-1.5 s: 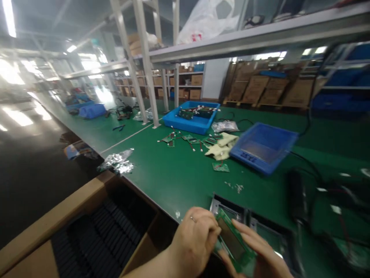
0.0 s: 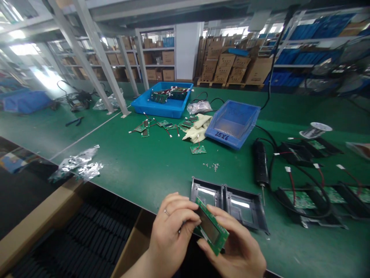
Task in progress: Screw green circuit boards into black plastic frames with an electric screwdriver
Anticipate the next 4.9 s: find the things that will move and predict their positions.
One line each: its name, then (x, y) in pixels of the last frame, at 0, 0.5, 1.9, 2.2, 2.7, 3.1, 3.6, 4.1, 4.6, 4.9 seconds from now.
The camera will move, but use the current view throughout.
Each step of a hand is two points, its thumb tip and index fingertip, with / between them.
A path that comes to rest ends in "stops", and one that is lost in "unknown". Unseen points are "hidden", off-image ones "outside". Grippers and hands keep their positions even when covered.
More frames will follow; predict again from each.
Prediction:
green circuit board with LCD and red wire: (210, 226) (209, 229) (220, 210) (224, 209) (211, 210) (213, 222) (240, 202) (238, 201) (240, 199) (241, 198)
left hand: (195, 213)/(199, 222) (197, 215)/(199, 225) (101, 168)/(92, 160) (198, 207)/(204, 193) (204, 201)/(203, 190) (206, 205)/(213, 208) (233, 223)/(238, 224) (227, 221)/(235, 226) (200, 185)/(206, 185) (186, 151)/(189, 149)
right hand: (206, 238)/(214, 222) (206, 244)/(214, 224) (218, 222)/(223, 201) (236, 224)/(228, 195) (233, 221)/(222, 205) (223, 233)/(215, 218) (251, 204)/(242, 199) (245, 203)/(238, 199) (251, 207)/(245, 196) unknown

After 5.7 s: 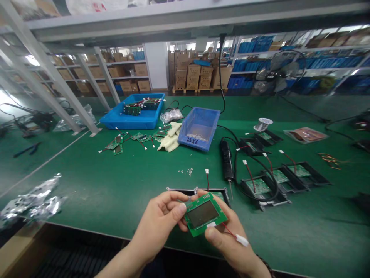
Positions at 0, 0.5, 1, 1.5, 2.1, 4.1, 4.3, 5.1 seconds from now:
green circuit board with LCD and red wire: (205, 214) (203, 230) (190, 243) (190, 243) (190, 241) hidden (171, 240) (147, 237)
left hand: (190, 205)/(191, 203) (184, 215)/(184, 216) (191, 236)/(190, 230) stops
right hand: (210, 235)/(198, 197) (209, 257)/(200, 202) (185, 276)/(184, 217) outside/(182, 218) (185, 273)/(185, 216) unknown

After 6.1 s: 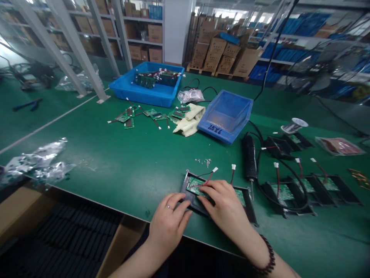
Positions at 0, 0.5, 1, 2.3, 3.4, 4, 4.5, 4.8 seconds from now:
black electric screwdriver: (249, 158) (249, 158) (262, 151) hidden outside outside outside outside
left hand: (188, 209)/(190, 203) (185, 208)/(189, 205) (169, 190)/(172, 185) (232, 197)/(238, 191) (237, 204)/(239, 203) (229, 197)/(233, 198) (229, 200)/(233, 197) (243, 204)/(244, 200)
right hand: (201, 193)/(198, 190) (229, 176)/(226, 173) (257, 140)/(256, 143) unknown

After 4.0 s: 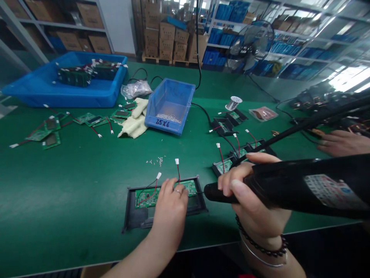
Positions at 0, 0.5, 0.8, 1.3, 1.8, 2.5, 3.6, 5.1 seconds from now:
black electric screwdriver: (295, 186) (292, 195) (308, 212) (327, 226) (308, 199) (277, 173) (208, 124) hidden
left hand: (183, 193)/(187, 192) (184, 195)/(186, 192) (193, 197)/(192, 194) (193, 198)/(193, 203) (181, 193)/(184, 188) (181, 191)/(184, 188) (161, 205)/(171, 198) (188, 213)/(190, 204)
right hand: (231, 178)/(247, 157) (245, 187)/(269, 162) (286, 208)/(311, 172) (316, 223)/(336, 181) (244, 181)/(274, 158) (215, 168)/(228, 155) (176, 129)/(190, 109) (193, 194)/(207, 166)

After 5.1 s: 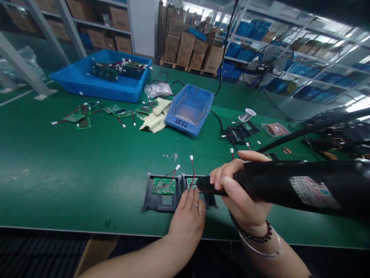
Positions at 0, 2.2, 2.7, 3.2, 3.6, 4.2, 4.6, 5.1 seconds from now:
black electric screwdriver: (286, 184) hidden (346, 196) (350, 204) (338, 196) (303, 178) (317, 136) (206, 129)
left hand: (198, 206)/(200, 199) (203, 194)/(203, 201) (204, 196)/(205, 190) (202, 195)/(206, 198) (205, 204)/(202, 192) (207, 206)/(201, 194) (191, 207)/(194, 200) (164, 207)/(172, 205)

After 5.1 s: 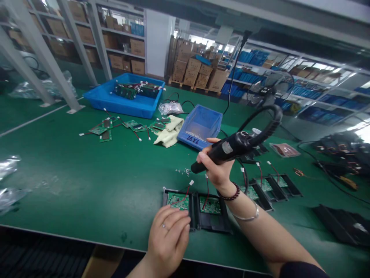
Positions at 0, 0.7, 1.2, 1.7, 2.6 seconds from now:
black electric screwdriver: (224, 150) (342, 253) (360, 265) (346, 254) (326, 237)
left hand: (183, 223)/(191, 222) (201, 210)/(203, 207) (203, 217)/(203, 220) (197, 220)/(196, 226) (189, 219)/(197, 222)

